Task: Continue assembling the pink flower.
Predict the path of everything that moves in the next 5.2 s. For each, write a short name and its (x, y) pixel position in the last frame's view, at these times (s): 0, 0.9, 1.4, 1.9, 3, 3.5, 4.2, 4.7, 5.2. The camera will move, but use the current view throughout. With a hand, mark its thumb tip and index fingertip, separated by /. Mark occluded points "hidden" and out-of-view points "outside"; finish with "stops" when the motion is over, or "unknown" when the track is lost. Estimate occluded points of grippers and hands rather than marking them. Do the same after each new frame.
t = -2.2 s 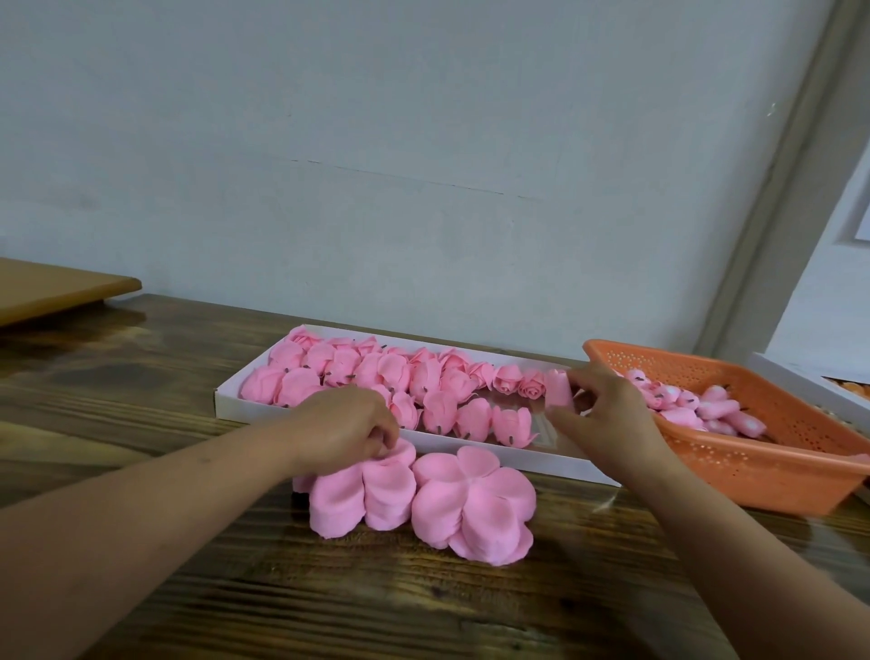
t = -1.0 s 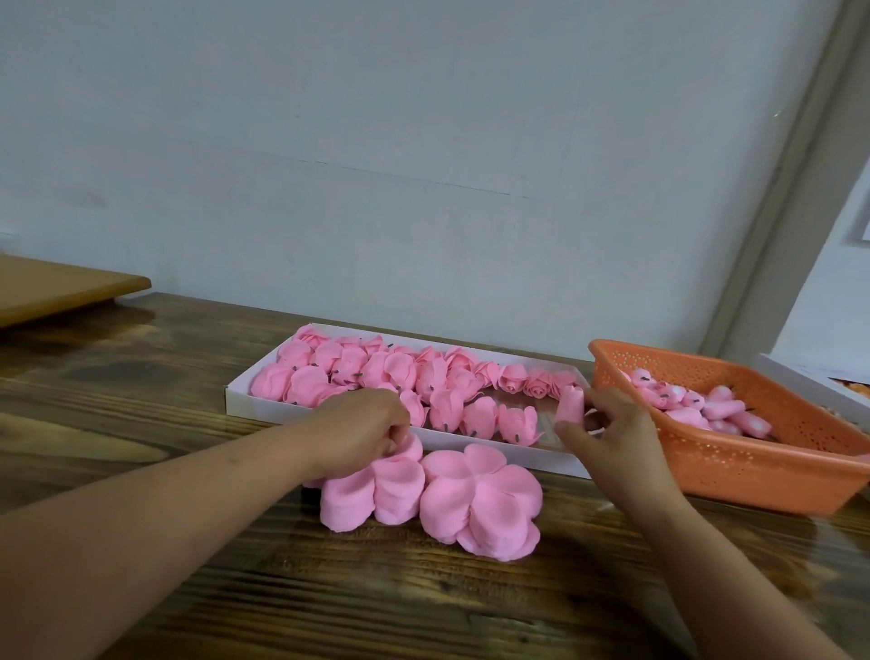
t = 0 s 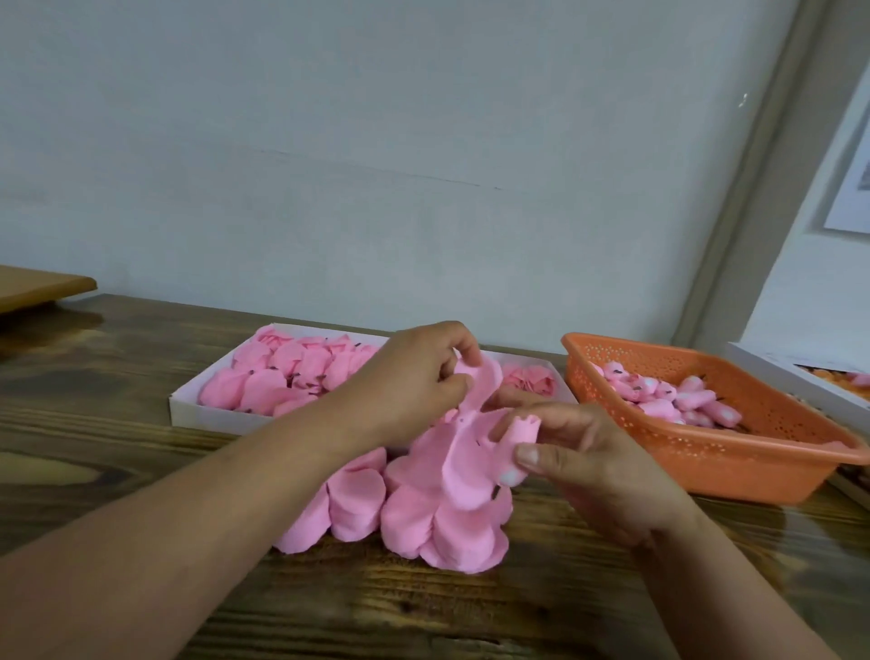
pink rosebud core: (517, 446) (523, 425) (535, 399) (527, 407) (530, 427) (520, 432) (525, 426) (515, 439) (521, 427)
pink five-petal layer: (462, 429) (482, 400) (487, 417) (499, 422) (509, 448) (501, 443) (507, 450) (501, 457) (506, 436)
left hand: (458, 376)/(475, 367) (500, 367)/(492, 390) (481, 386)/(485, 395) (481, 383)/(485, 402) (533, 412)/(541, 436) (501, 419)/(507, 433) (512, 419)/(525, 431) (507, 405)/(516, 428) (496, 422)/(511, 427)
right hand: (509, 454)/(488, 441) (509, 432)/(500, 426) (525, 407)/(517, 387) (519, 423)/(519, 394) (503, 442)/(506, 422) (508, 440)/(509, 424) (506, 439)/(521, 385) (501, 450)/(492, 427) (515, 430)/(513, 420)

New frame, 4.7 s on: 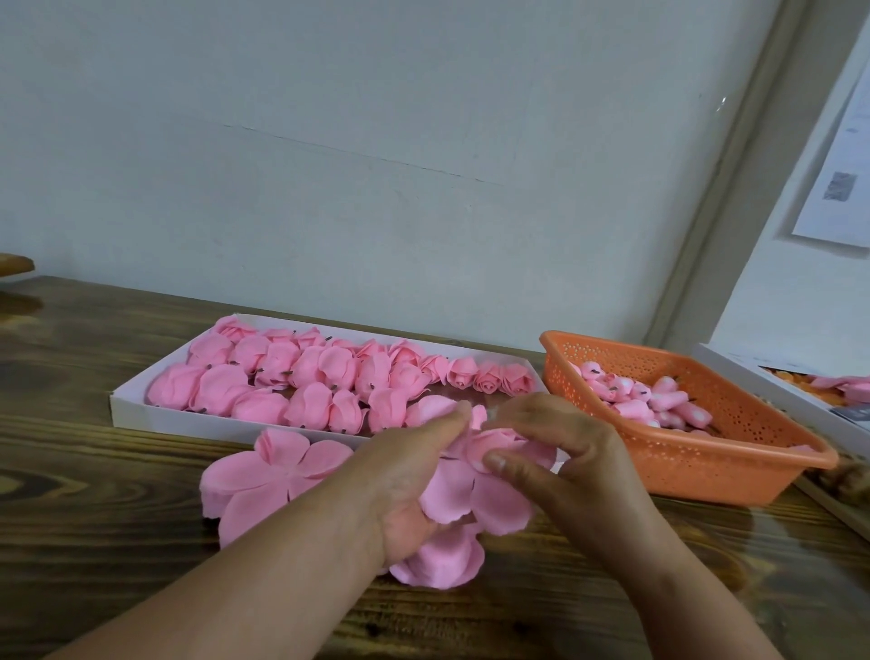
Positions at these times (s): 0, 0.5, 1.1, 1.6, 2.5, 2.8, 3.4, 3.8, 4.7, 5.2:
pink rosebud core: (493, 446) (500, 432) (492, 440) (504, 423) (497, 432) (498, 420) (497, 419) (502, 429) (499, 431) (504, 445)
pink five-petal layer: (478, 465) (484, 442) (493, 467) (500, 456) (493, 465) (494, 449) (491, 449) (494, 457) (482, 450) (480, 459)
left hand: (487, 409)/(494, 433) (474, 426)/(489, 432) (474, 435)/(499, 471) (512, 431)/(531, 415) (504, 431)/(514, 435) (494, 424)/(505, 413) (494, 419)/(511, 394) (500, 431)/(522, 422) (464, 412)/(478, 418) (499, 447)/(493, 455)
right hand: (479, 458)/(470, 434) (494, 436)/(492, 426) (493, 435)/(481, 433) (510, 417)/(522, 396) (509, 446)/(509, 428) (521, 429)/(500, 420) (513, 430)/(507, 434) (505, 441)/(488, 413) (495, 452)/(493, 418) (492, 456)/(482, 421)

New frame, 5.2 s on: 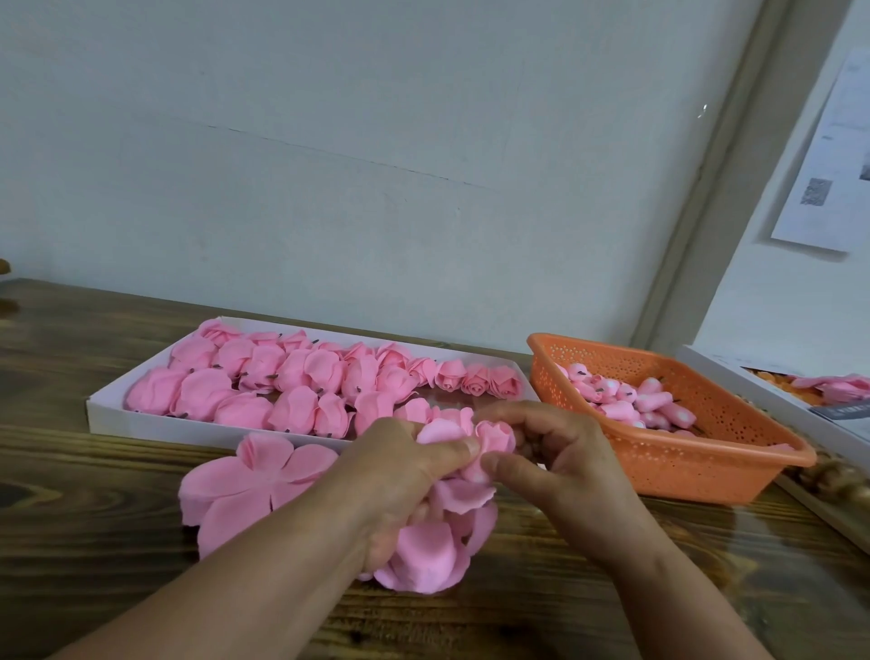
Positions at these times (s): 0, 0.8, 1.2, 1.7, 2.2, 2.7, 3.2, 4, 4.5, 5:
pink rosebud core: (489, 446) (484, 454) (485, 453) (497, 459) (481, 453) (488, 443) (474, 445) (480, 450) (469, 418) (474, 423)
pink five-petal layer: (465, 461) (469, 463) (471, 466) (481, 482) (471, 473) (486, 449) (471, 447) (477, 456) (478, 452) (480, 437)
left hand: (484, 449)/(479, 457) (470, 426)/(480, 469) (468, 414)/(494, 452) (490, 461)/(504, 464) (478, 439)/(496, 444) (477, 470)/(489, 454) (473, 436)/(448, 424) (498, 457)/(511, 464) (469, 411)/(478, 430) (483, 414)/(493, 436)
right hand: (477, 458)/(466, 423) (481, 454)/(471, 454) (486, 445)/(477, 439) (491, 451)/(503, 449) (489, 440)/(498, 450) (510, 427)/(518, 436) (494, 439)/(503, 450) (484, 434)/(492, 459) (517, 473)/(501, 415) (474, 468)/(473, 453)

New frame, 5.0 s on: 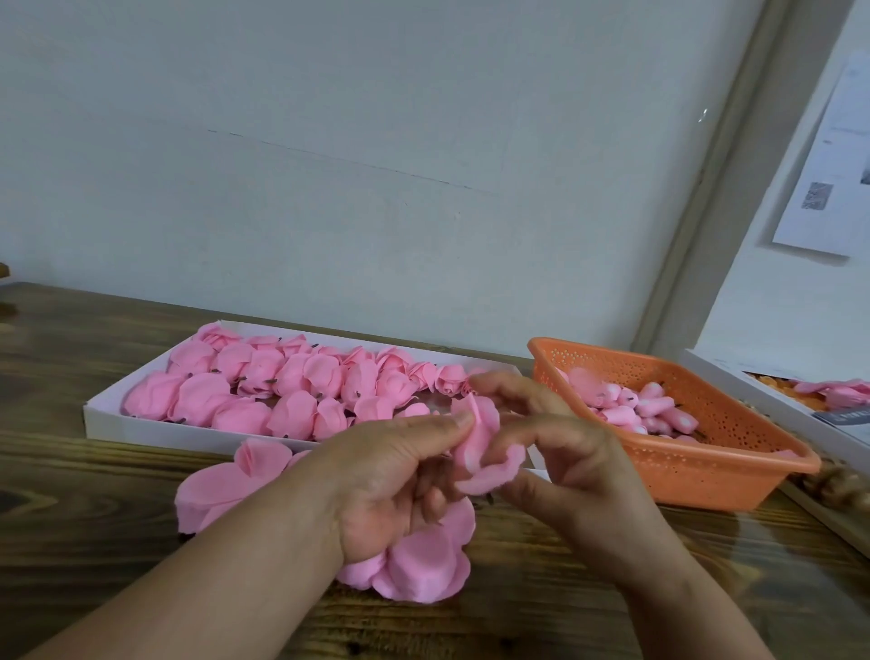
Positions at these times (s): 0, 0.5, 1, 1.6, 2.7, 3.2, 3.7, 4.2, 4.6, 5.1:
pink rosebud core: (474, 430) (491, 441) (496, 433) (498, 443) (502, 505) (515, 557) (415, 398) (414, 408) (421, 407) (420, 397)
pink five-petal layer: (480, 444) (491, 441) (496, 433) (498, 443) (502, 505) (515, 557) (415, 398) (414, 408) (421, 407) (420, 397)
left hand: (483, 421)/(493, 443) (500, 437)/(509, 445) (490, 432)/(514, 441) (497, 437)/(523, 442) (535, 512)/(493, 567) unknown
right hand: (474, 476)/(473, 461) (490, 449)/(503, 453) (494, 439)/(503, 446) (505, 437)/(512, 434) (525, 477)/(510, 464) (531, 491)/(513, 477) (509, 420)/(504, 417) (448, 450)/(449, 443) (437, 464)/(441, 442) (479, 427)/(481, 416)

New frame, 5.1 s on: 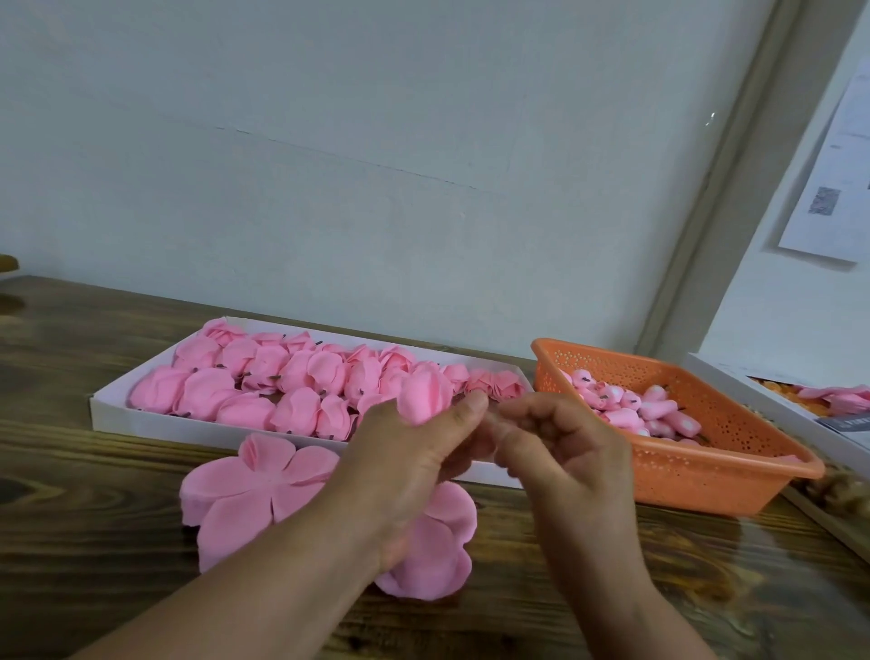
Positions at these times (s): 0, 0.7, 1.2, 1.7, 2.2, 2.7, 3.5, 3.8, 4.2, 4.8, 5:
pink rosebud core: (424, 395) (480, 439) (479, 444) (490, 477) (507, 437) (519, 435) (520, 432) (513, 429) (476, 458) (462, 464) (464, 466)
pink five-petal layer: (424, 395) (480, 439) (479, 444) (490, 477) (507, 437) (519, 435) (520, 432) (513, 429) (476, 458) (462, 464) (464, 466)
pink five-petal layer: (432, 533) (432, 533) (432, 533) (432, 533) (432, 533) (432, 533) (414, 525) (402, 494) (414, 483) (433, 475) (438, 472)
left hand: (505, 398)/(499, 425) (489, 471)/(489, 470) (484, 458)/(469, 464) (521, 495)/(512, 496) (343, 432)/(341, 443) (419, 461)/(434, 477) (422, 465)/(419, 477) (402, 443)/(411, 429) (422, 433)/(431, 442) (447, 440)/(450, 458) (436, 434)/(445, 469)
right hand: (483, 426)/(485, 415) (463, 475)/(462, 435) (451, 461)/(460, 433) (475, 484)/(468, 473) (519, 418)/(514, 428) (530, 420)/(524, 429) (532, 415)/(530, 425) (526, 412)/(523, 419) (490, 444)/(485, 453) (462, 467)/(460, 479) (465, 464)/(462, 474)

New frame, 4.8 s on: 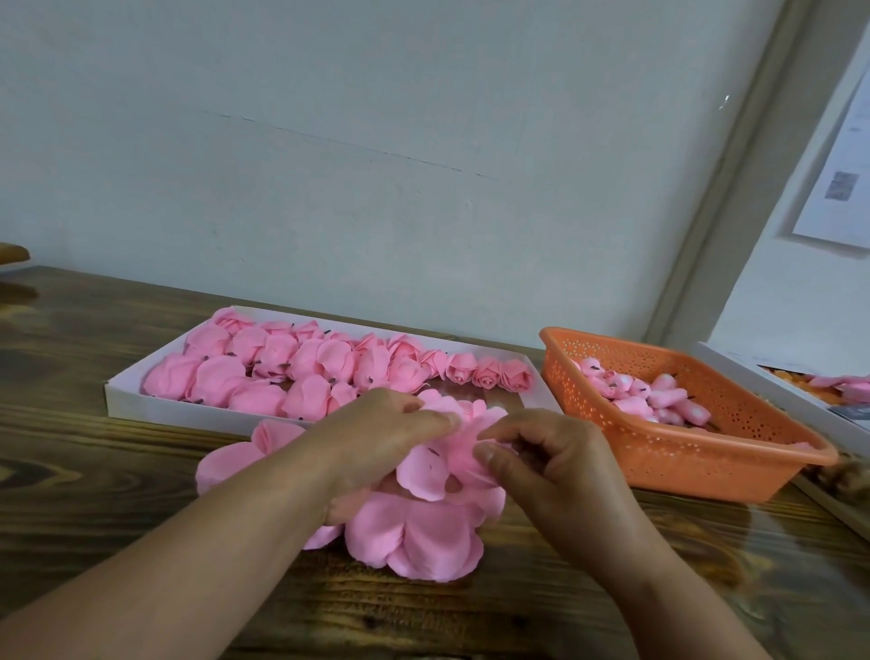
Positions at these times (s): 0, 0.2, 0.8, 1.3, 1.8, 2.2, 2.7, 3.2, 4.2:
pink rosebud core: (474, 449) (477, 450) (472, 459) (473, 463) (483, 464) (474, 455) (483, 455) (492, 457) (490, 468)
pink five-petal layer: (474, 449) (477, 450) (472, 459) (473, 463) (483, 464) (474, 455) (483, 455) (492, 457) (490, 468)
pink five-petal layer: (450, 456) (454, 454) (466, 479) (462, 472) (470, 481) (470, 482) (484, 490) (491, 478) (490, 483)
left hand: (459, 425)/(462, 443) (448, 420)/(457, 454) (484, 389)/(445, 478) (462, 416)/(475, 455) (493, 426)/(486, 477) (511, 472)/(494, 479) (505, 470)/(486, 505) (481, 446)/(482, 477) (494, 433)/(493, 454)
right hand: (474, 451)/(472, 463) (477, 449)/(475, 458) (465, 454)/(462, 447) (470, 448)/(481, 456) (482, 436)/(498, 448) (477, 434)/(489, 452) (488, 464)/(491, 446) (500, 445)/(501, 445) (496, 458)/(494, 449)

